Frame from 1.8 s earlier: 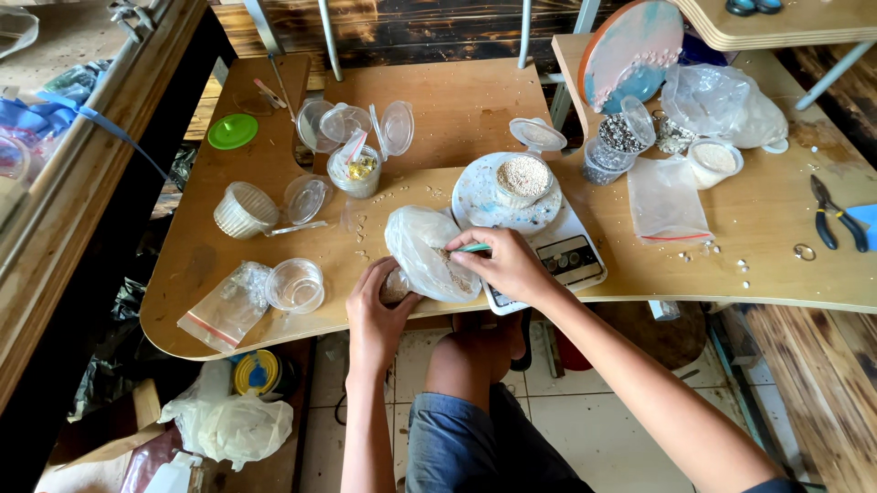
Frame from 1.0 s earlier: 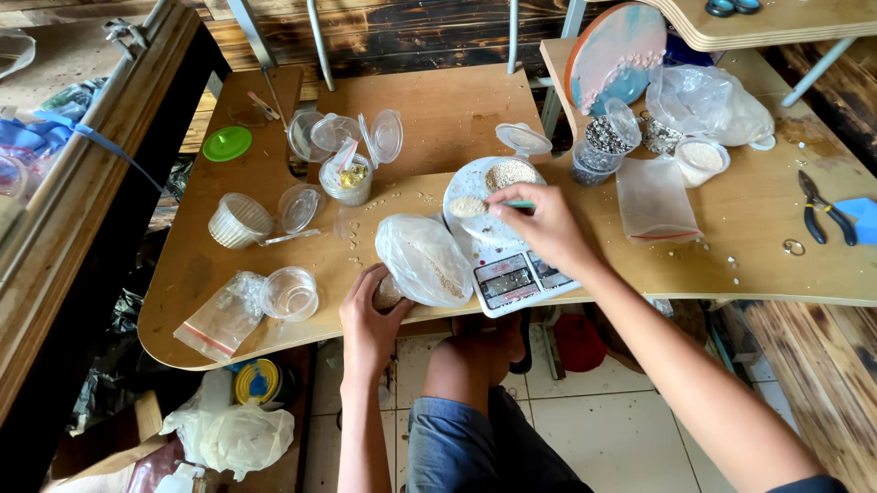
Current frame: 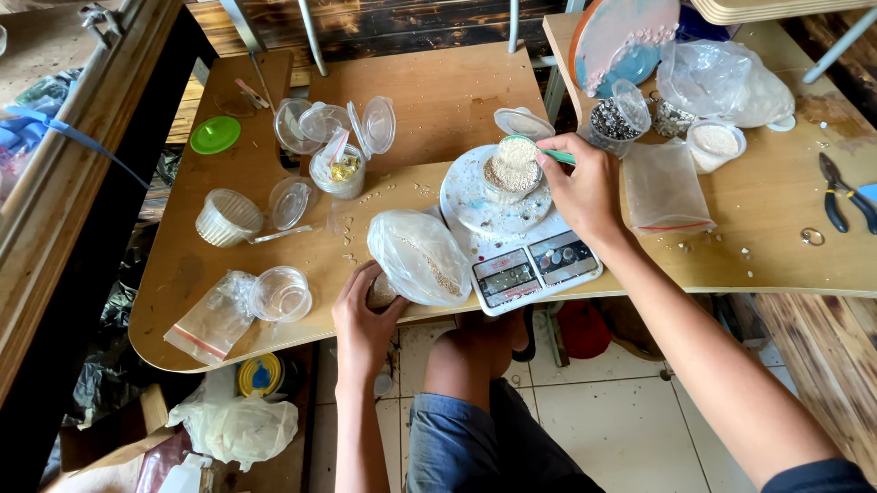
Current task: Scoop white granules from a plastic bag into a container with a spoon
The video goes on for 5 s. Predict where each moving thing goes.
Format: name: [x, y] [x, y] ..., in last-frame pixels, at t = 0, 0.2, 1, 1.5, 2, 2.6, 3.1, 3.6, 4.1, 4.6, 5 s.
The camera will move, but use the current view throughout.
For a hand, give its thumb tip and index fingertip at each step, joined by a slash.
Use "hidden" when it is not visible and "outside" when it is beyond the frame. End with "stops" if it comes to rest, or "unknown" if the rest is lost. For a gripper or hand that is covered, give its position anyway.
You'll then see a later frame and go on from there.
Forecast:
green plastic spoon: [540, 151] [538, 149] [542, 163] [536, 163] [535, 181] [538, 162] [531, 173] [549, 151] [549, 152] [464, 213] [539, 173]
right hand: [544, 157]/[539, 145] [543, 155]/[537, 143] [549, 164]/[544, 157] [542, 169]/[535, 160] [543, 185]/[537, 177] [543, 167]/[537, 159] [540, 179]/[532, 169] [558, 156]/[550, 143] [551, 159]/[548, 148] [474, 216]/[461, 207] [548, 175]/[538, 184]

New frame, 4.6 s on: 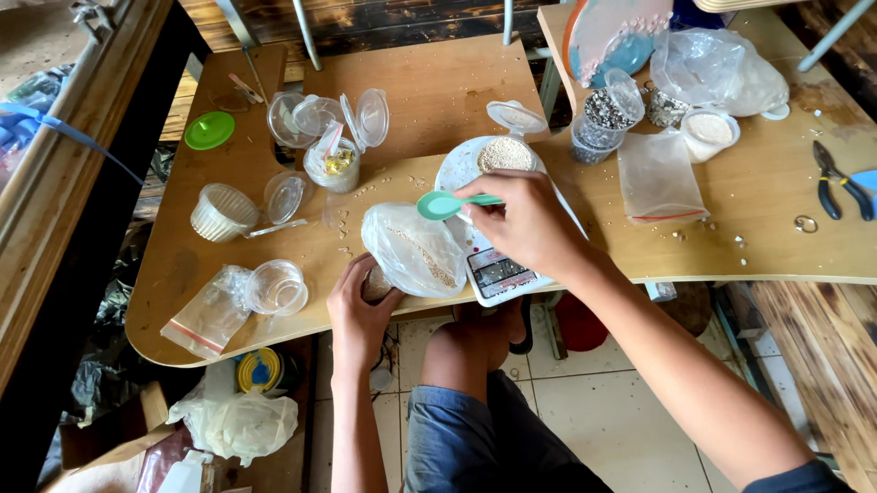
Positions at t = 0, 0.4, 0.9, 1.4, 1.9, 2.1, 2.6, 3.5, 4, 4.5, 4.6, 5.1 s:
green plastic spoon: [459, 203] [534, 162] [525, 162] [535, 160] [524, 173] [525, 172] [541, 152] [546, 152] [551, 151] [548, 153] [544, 157] [443, 227]
right hand: [469, 206]/[455, 197] [542, 164]/[532, 173] [532, 154]/[537, 180] [542, 164]/[531, 154] [532, 177]/[522, 169] [533, 176]/[521, 168] [549, 155]/[540, 144] [556, 151]/[547, 138] [558, 156]/[553, 146] [554, 157]/[550, 148] [550, 164]/[545, 152] [455, 227]/[436, 219]

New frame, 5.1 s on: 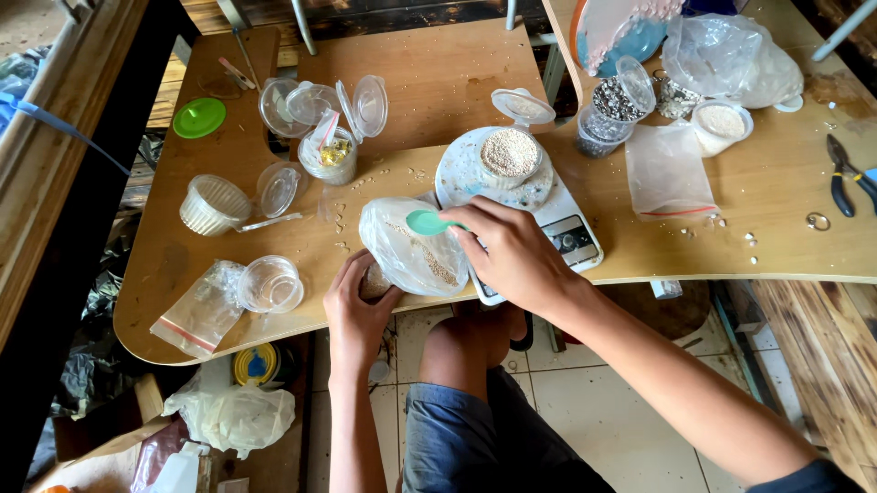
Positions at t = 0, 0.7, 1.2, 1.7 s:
green plastic spoon: [444, 223] [423, 260] stops
right hand: [457, 224]/[437, 215] [451, 234]/[433, 226] [509, 135]/[488, 125] [495, 183]/[483, 149]

